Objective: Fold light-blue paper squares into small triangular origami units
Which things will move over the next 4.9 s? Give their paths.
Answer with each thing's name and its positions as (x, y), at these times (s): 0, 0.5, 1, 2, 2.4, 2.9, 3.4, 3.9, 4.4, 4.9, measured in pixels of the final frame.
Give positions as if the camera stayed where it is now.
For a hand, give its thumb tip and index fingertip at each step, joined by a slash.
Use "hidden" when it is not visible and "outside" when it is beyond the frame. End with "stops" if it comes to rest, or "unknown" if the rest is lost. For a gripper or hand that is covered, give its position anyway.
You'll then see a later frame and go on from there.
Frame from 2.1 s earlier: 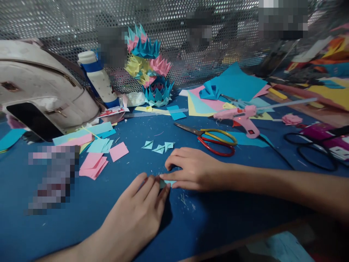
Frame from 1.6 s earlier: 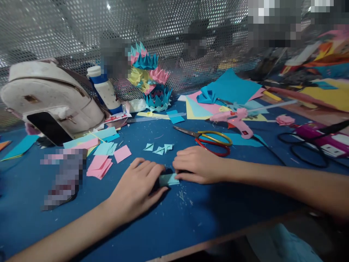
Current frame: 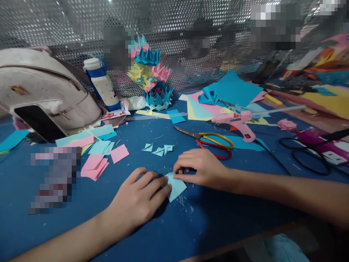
light-blue paper square: (175, 187) (175, 187) (174, 187) (175, 189) (175, 187) (174, 189) (186, 187) stops
left hand: (164, 193)/(172, 186) (163, 191)/(170, 184) (164, 190)/(170, 185) (163, 189)/(173, 184) (167, 174)/(167, 180) (169, 177)/(164, 180) (178, 190)/(175, 186) (176, 206)/(180, 190) (174, 203)/(179, 190) (172, 201)/(179, 188)
right hand: (173, 176)/(176, 174) (178, 182)/(173, 180) (178, 183)/(174, 183) (178, 183)/(172, 180) (181, 183)/(188, 182) (176, 187)/(180, 177) (177, 177)/(180, 179) (182, 176)/(187, 173) (186, 187)/(184, 182) (189, 184)/(182, 185)

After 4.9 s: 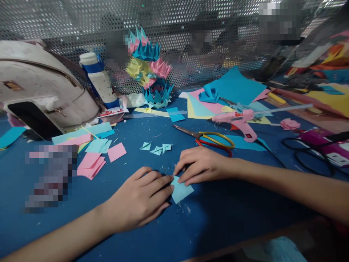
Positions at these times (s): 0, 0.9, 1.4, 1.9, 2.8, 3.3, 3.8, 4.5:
left hand: (169, 202)/(176, 189) (169, 199)/(175, 189) (169, 202)/(176, 189) (170, 204)/(180, 187) (167, 199)/(178, 188) (170, 203)/(177, 190) (174, 215)/(184, 193) (180, 202)/(183, 185)
right hand: (186, 185)/(179, 185) (187, 186)/(183, 185) (189, 186)/(185, 186) (188, 187)/(185, 187) (187, 182)/(185, 183) (187, 182)/(185, 183) (184, 185)/(176, 181) (197, 185)/(202, 190)

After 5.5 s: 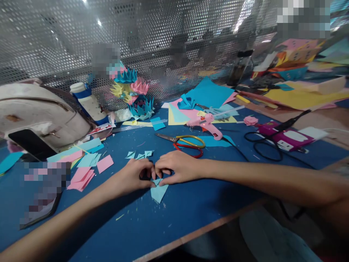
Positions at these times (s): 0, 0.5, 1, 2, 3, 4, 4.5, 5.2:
left hand: (157, 182)/(155, 176) (158, 184)/(154, 182) (157, 187)/(154, 182) (153, 201)/(157, 190) (152, 201)/(159, 188) (149, 203)/(160, 190) (148, 202)/(162, 188) (148, 205)/(160, 191)
right hand: (160, 185)/(160, 177) (158, 185)/(156, 180) (156, 178)/(156, 177) (160, 184)/(158, 184) (162, 184)/(160, 185) (162, 177)/(166, 178) (168, 189)/(167, 185) (165, 189)/(164, 184)

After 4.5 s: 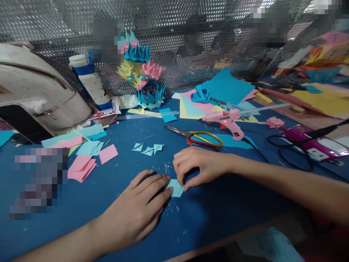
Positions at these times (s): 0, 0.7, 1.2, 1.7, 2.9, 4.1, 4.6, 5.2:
light-blue paper square: (175, 188) (175, 188) (174, 187) (173, 188) (168, 195) (169, 191) stops
left hand: (160, 205)/(177, 190) (161, 208)/(175, 193) (161, 206)/(176, 193) (163, 207)/(177, 192) (160, 202)/(167, 197) (161, 201)/(168, 194) (164, 202)/(169, 191) (163, 203)/(171, 188)
right hand: (184, 193)/(182, 187) (183, 193)/(179, 185) (178, 197)/(175, 180) (173, 190)/(173, 176) (167, 184)/(172, 183) (176, 191)/(170, 187) (177, 190)/(170, 187) (176, 182)/(168, 181)

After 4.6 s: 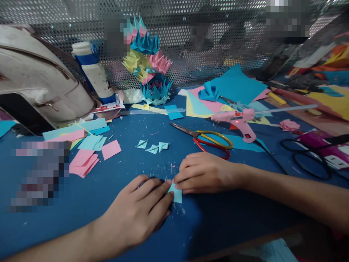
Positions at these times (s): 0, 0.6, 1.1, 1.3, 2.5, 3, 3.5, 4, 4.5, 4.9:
light-blue paper square: (176, 193) (176, 192) (175, 193) (174, 193) (174, 192) (176, 195) (177, 196) stops
left hand: (171, 206)/(176, 194) (170, 206)/(177, 191) (164, 204)/(176, 191) (160, 201)/(175, 190) (169, 216)/(178, 205) (169, 213)/(177, 202) (171, 214)/(181, 203) (173, 219)/(177, 211) (177, 227)/(177, 214) (176, 225)/(176, 207)
right hand: (184, 193)/(177, 190) (184, 185)/(174, 182) (189, 191)/(184, 188) (180, 191)/(170, 184) (177, 179)/(180, 185) (178, 185)/(183, 192) (190, 208)/(191, 205) (191, 204)/(186, 194) (187, 201)/(183, 193) (178, 188)/(181, 182)

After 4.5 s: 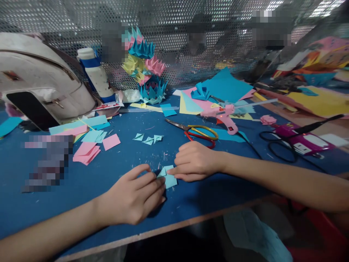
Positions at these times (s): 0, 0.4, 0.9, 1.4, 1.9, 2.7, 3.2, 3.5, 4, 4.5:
light-blue paper square: (168, 177) (168, 177) (167, 177) (164, 172) (163, 163) (163, 169) stops
left hand: (166, 195)/(167, 187) (166, 194)/(167, 182) (164, 201)/(163, 190) (158, 175)/(160, 174) (164, 196)/(167, 176) (160, 188)/(161, 172) (161, 186)/(160, 169) (161, 185)/(160, 169) (162, 185)/(161, 169) (161, 189)/(161, 168)
right hand: (176, 177)/(173, 174) (169, 168)/(172, 165) (169, 166)/(174, 168) (166, 162)/(170, 165) (160, 158)/(161, 155) (164, 159)/(169, 157) (161, 159)/(166, 160) (163, 158)/(164, 159) (165, 153)/(164, 160) (166, 163)/(175, 162)

